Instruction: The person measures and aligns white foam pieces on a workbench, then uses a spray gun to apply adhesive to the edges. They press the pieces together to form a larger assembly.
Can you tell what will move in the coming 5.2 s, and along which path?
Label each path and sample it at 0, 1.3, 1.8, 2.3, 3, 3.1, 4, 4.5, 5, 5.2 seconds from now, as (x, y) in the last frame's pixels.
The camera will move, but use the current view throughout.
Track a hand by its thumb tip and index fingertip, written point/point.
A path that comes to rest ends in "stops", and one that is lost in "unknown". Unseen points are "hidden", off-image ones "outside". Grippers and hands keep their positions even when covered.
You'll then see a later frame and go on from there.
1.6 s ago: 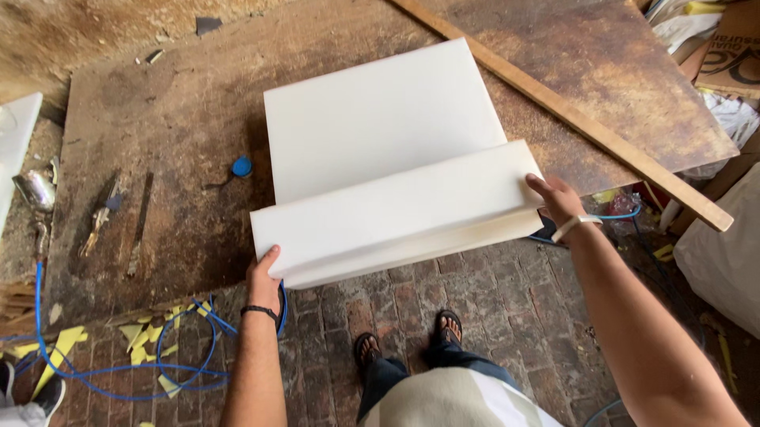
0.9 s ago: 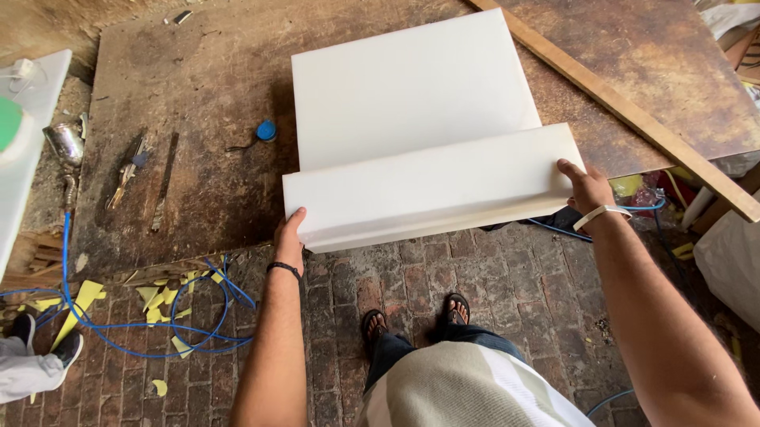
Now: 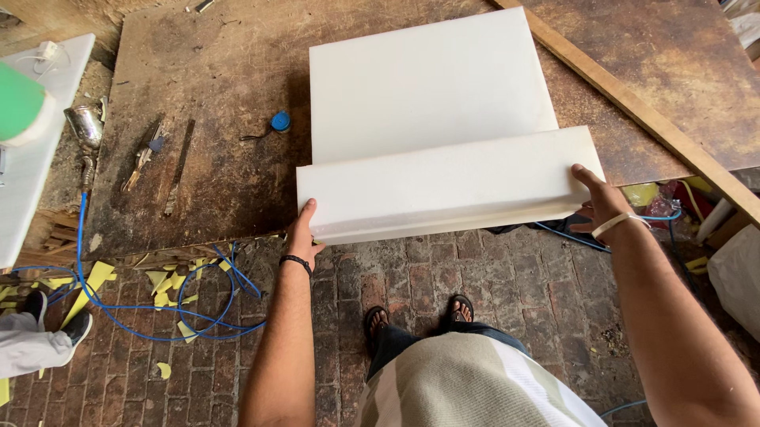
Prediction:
long narrow white foam block: (448, 184) (469, 230) (461, 256) (457, 253) (469, 250) (468, 251) (457, 191) (451, 194) stops
left hand: (310, 202)/(307, 207) (302, 259)/(309, 243) (331, 267)/(319, 249) (333, 255)/(325, 240) (332, 252)/(329, 240) (333, 253)/(329, 241) (287, 217)/(307, 228) (316, 224)/(311, 228) (315, 230)/(311, 235) (314, 231)/(310, 234)
right hand: (576, 168)/(589, 185) (618, 227)/(604, 217) (577, 230)/(577, 210) (577, 217)/(582, 206) (578, 217)/(583, 202) (578, 216)/(582, 202) (622, 174)/(583, 199) (600, 185)/(575, 205) (591, 180)/(585, 203) (592, 183)/(583, 204)

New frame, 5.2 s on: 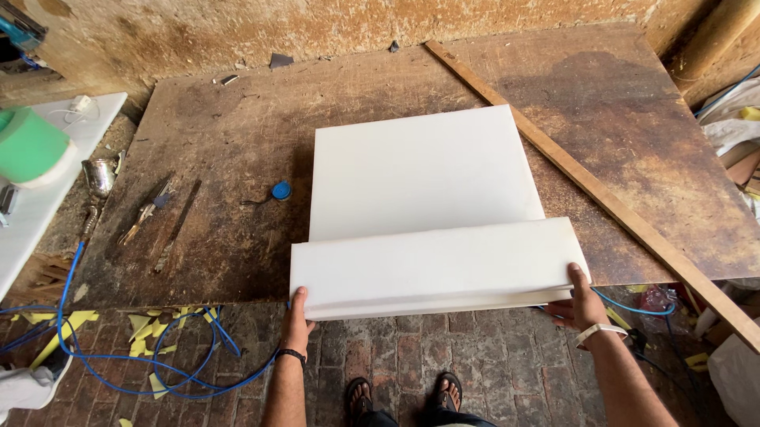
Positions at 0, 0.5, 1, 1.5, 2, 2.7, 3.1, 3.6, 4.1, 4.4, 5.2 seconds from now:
long narrow white foam block: (436, 267) (445, 267) (457, 274) stops
blue tape measure: (281, 190) (281, 190) (281, 190) (298, 196) (300, 195) (322, 240) (324, 268) (296, 317) (270, 353) stops
left hand: (299, 292)/(297, 292) (308, 289)/(306, 291) (289, 267)/(292, 263) (310, 215)/(308, 198) (307, 219)/(313, 215) (336, 263)/(334, 257) (332, 270)/(338, 258) (299, 140)/(304, 133) (347, 146)/(352, 144) (335, 143)/(341, 143) (334, 143)/(340, 144)
right hand: (574, 269)/(569, 287) (576, 270)/(572, 282) (452, 270)/(469, 258) (343, 248)/(349, 243) (344, 245)/(354, 241) (339, 238)/(349, 233) (324, 282)/(350, 252) (314, 307)/(325, 315) (292, 346)/(293, 355) (292, 340)/(293, 352) (295, 342)/(299, 355)

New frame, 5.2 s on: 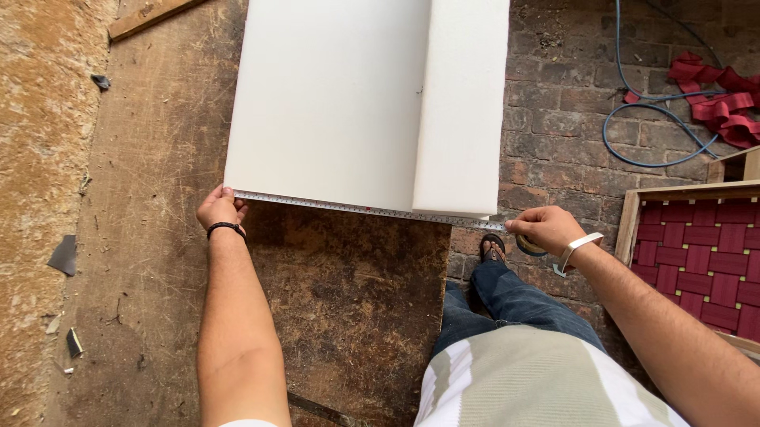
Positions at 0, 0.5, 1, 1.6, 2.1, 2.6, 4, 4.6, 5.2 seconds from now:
long narrow white foam block: (463, 83) (463, 83) (463, 83) (463, 83) (440, 20) outside outside outside outside
large square white foam slab: (347, 83) (347, 83) (347, 83) (347, 83) (340, 81) (368, 130) (359, 55) stops
blue tape measure: (530, 243) (510, 254) (463, 268) (256, 262) (240, 276) stops
left hand: (229, 190)/(230, 185) (281, 215)/(284, 206) (448, 254)/(453, 257) (251, 257)/(238, 251) (251, 174)/(231, 172) (432, 241)/(412, 246) (443, 242)/(425, 223) (450, 205)/(433, 230) (459, 205)/(437, 235)
right hand: (508, 226)/(514, 229) (482, 254)/(478, 240) (442, 279)/(441, 238) (506, 184)/(508, 176) (478, 171)/(481, 164) (528, 1)/outside outside outside outside

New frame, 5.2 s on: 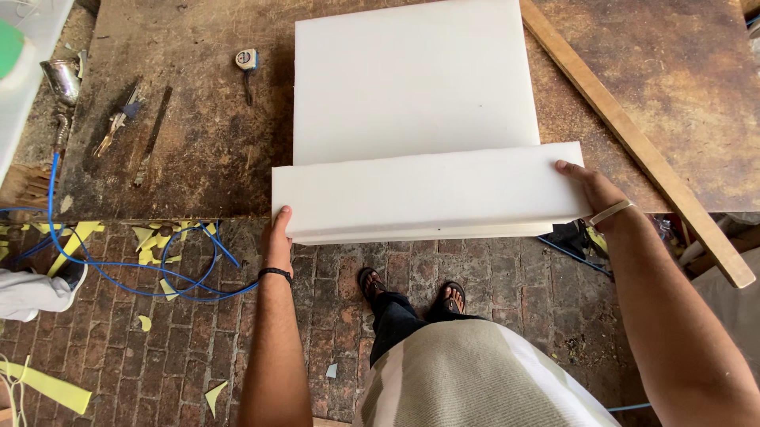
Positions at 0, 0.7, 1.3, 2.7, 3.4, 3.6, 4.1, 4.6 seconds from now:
long narrow white foam block: (430, 190) (420, 201) (433, 200) (404, 194) (376, 185) stops
blue tape measure: (246, 59) (246, 59) (246, 59) (246, 59) (246, 59) (266, 74) (203, 125) (201, 223)
left hand: (285, 209)/(278, 208) (293, 218)/(292, 210) (277, 226)/(286, 221) (290, 212)/(298, 203) (269, 109)/(264, 87) (281, 98)/(287, 74) (233, 143)/(258, 131) (227, 226)/(245, 219)
right hand: (557, 163)/(561, 178) (444, 178)/(455, 162) (368, 196)/(398, 157) (349, 202)/(376, 165) (281, 159)/(294, 149) (263, 162)/(277, 154) (247, 168)/(251, 167) (242, 231)/(259, 224)

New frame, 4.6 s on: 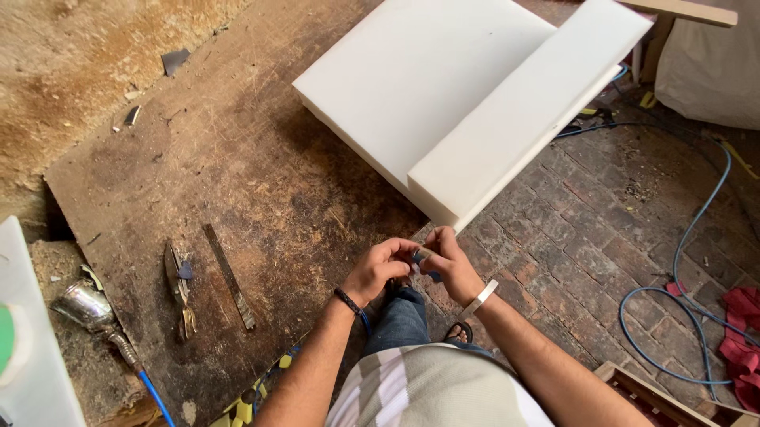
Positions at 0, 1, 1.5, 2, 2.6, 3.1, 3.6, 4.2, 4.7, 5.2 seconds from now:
long narrow white foam block: (534, 109) (534, 109) (534, 109) (534, 109) (534, 109) (534, 109) (535, 116) (506, 68) (494, 55) (477, 70)
large square white foam slab: (439, 83) (439, 83) (439, 83) (439, 83) (439, 83) (439, 83) (435, 95) (418, 145) (442, 121) (441, 116)
blue tape measure: (425, 260) (444, 275) (439, 285) (435, 288) (448, 294) (463, 290) (467, 259) (587, 172) (575, 163) (548, 221)
left hand: (413, 265)/(418, 249) (300, 107)/(301, 106) (289, 106)/(293, 103) (293, 124)/(298, 122) (421, 261)/(429, 255) (357, 135)/(357, 130) (324, 117)/(306, 109) (391, 258)/(389, 264) (427, 253)/(420, 259) (385, 247)/(375, 245)
right hand: (422, 262)/(427, 246) (454, 277)/(460, 281) (447, 279)/(454, 288) (446, 288)/(444, 292) (442, 281)/(434, 290) (458, 267)/(467, 264) (454, 255)/(465, 252) (575, 159)/(572, 144) (551, 152)/(547, 156) (515, 217)/(506, 201)

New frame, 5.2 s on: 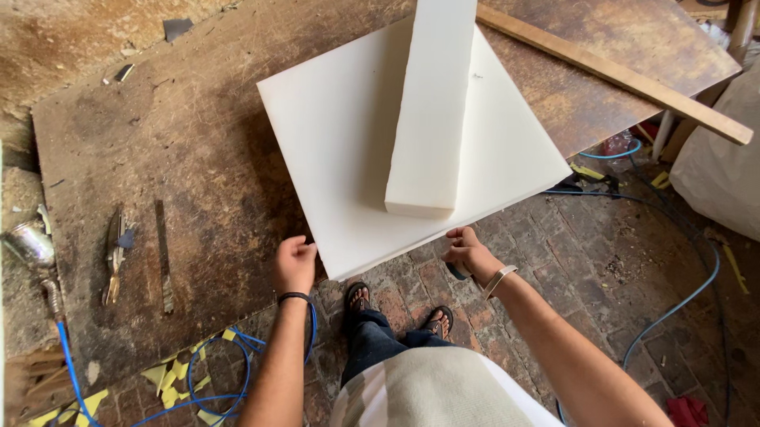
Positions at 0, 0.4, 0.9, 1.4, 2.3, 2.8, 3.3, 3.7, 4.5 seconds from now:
long narrow white foam block: (433, 95) (433, 95) (433, 95) (433, 95) (433, 95) (433, 95) (434, 110) (417, 130) (443, 187)
blue tape measure: (457, 268) (423, 275) (470, 272) (585, 176) (582, 205) (385, 230) (334, 173) stops
left hand: (317, 246)/(309, 241) (407, 275)/(404, 275) (365, 276)/(366, 281) (315, 281)/(307, 278) (346, 283)/(334, 281) (368, 231)/(380, 222) (344, 178)/(333, 166) (378, 238)/(329, 231) (321, 248)/(307, 244)
right hand: (445, 254)/(447, 235) (401, 281)/(400, 246) (456, 276)/(458, 272) (553, 179)/(558, 174) (546, 216)/(546, 208) (373, 234)/(371, 211) (448, 175)/(450, 192) (407, 205)/(411, 213) (560, 137)/(556, 130)

